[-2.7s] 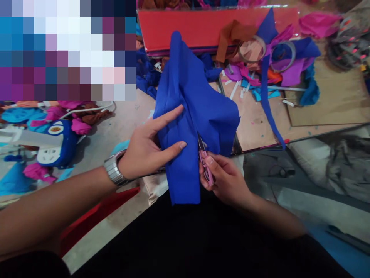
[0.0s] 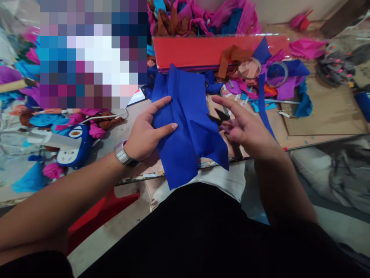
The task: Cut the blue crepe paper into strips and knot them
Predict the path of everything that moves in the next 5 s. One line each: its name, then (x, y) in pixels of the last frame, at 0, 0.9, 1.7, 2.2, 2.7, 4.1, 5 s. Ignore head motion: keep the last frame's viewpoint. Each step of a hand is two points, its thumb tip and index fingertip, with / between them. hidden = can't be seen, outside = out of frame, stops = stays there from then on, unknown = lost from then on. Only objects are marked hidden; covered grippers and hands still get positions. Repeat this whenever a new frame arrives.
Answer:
blue crepe paper sheet: (186, 124) (200, 127) (203, 128) (205, 130) hidden (202, 139) (202, 141)
pink thread snips: hidden hidden (216, 177) (218, 176) (215, 176) (212, 184) (209, 186)
left hand: (179, 126)/(172, 98) (193, 146)/(187, 111) (194, 148)/(191, 116) (194, 152)/(194, 121) unknown

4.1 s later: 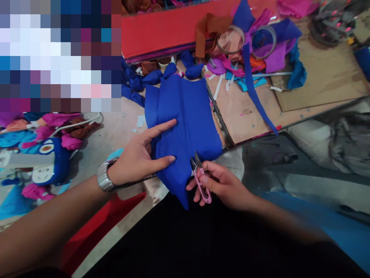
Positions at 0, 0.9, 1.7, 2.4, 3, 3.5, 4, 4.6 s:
left hand: (178, 160)/(177, 121) (178, 165)/(178, 123) (177, 162)/(177, 121) (177, 162)/(175, 119) (177, 159)/(172, 115) stops
right hand: (197, 176)/(195, 179) (195, 180)/(193, 182) (197, 181)/(193, 188) (196, 179)/(194, 180) (196, 174)/(192, 173) (195, 173)/(192, 176) stops

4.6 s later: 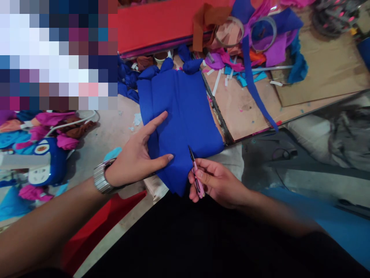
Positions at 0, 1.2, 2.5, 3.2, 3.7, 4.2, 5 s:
right hand: (193, 170)/(192, 175) (196, 168)/(190, 171) (192, 165)/(187, 164) (191, 165)/(188, 165) (196, 167)/(191, 167) (195, 167)/(191, 168) (195, 163)/(191, 162)

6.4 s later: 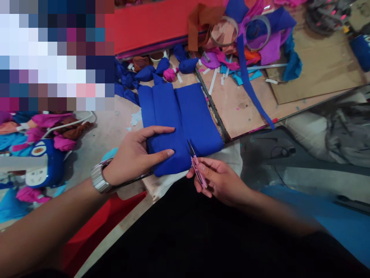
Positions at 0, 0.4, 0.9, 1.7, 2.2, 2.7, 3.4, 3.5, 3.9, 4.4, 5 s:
left hand: (175, 152)/(173, 129) (173, 154)/(169, 122) (173, 154)/(169, 121) (174, 155)/(169, 121) (175, 156)/(169, 121) (177, 161)/(172, 122) (176, 159)/(171, 122) (176, 158)/(171, 122) (176, 159)/(171, 122) (177, 160)/(172, 122) (177, 165)/(172, 123)
right hand: (195, 163)/(190, 170) (195, 161)/(192, 172) (195, 161)/(193, 173) (195, 161)/(193, 175) (197, 160)/(194, 171) (197, 158)/(194, 168) (196, 159)/(194, 169) (196, 159)/(193, 169) (195, 159)/(193, 169) (195, 159)/(193, 169) (196, 154)/(193, 162)

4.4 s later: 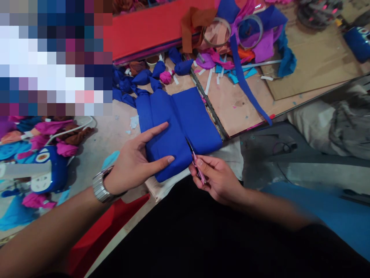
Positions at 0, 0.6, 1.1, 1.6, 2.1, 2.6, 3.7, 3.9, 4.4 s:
blue crepe paper sheet: (178, 132) (179, 132) (177, 131) (174, 130) (175, 125) (174, 126) (172, 130) (172, 130) (173, 133)
left hand: (176, 160)/(170, 124) (176, 164)/(170, 124) (175, 163)/(169, 123) (172, 151)/(166, 120) (169, 148)/(163, 123) (169, 145)/(160, 119) (170, 149)/(162, 120) (170, 148)/(161, 120) (167, 142)/(162, 131)
right hand: (194, 158)/(192, 168) (194, 154)/(192, 161) (193, 155)/(191, 162) (192, 158)/(189, 162) (193, 158)/(189, 165) (193, 159)/(188, 165) (192, 155)/(188, 161) (192, 155)/(188, 160) (191, 159)/(184, 161)

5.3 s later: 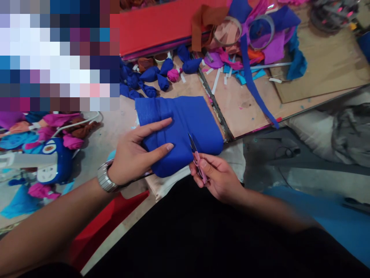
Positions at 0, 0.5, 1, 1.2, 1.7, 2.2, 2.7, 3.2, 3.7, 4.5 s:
blue crepe paper sheet: (180, 134) (179, 134) (178, 131) (179, 127) (180, 132) (178, 130) (177, 126) (180, 126) stops
right hand: (198, 159)/(191, 164) (196, 158)/(191, 164) (197, 160)/(190, 165) (196, 159)/(191, 165) (198, 158)/(191, 159) (197, 158)/(190, 160) (195, 159)/(189, 162) (195, 155)/(187, 155) stops

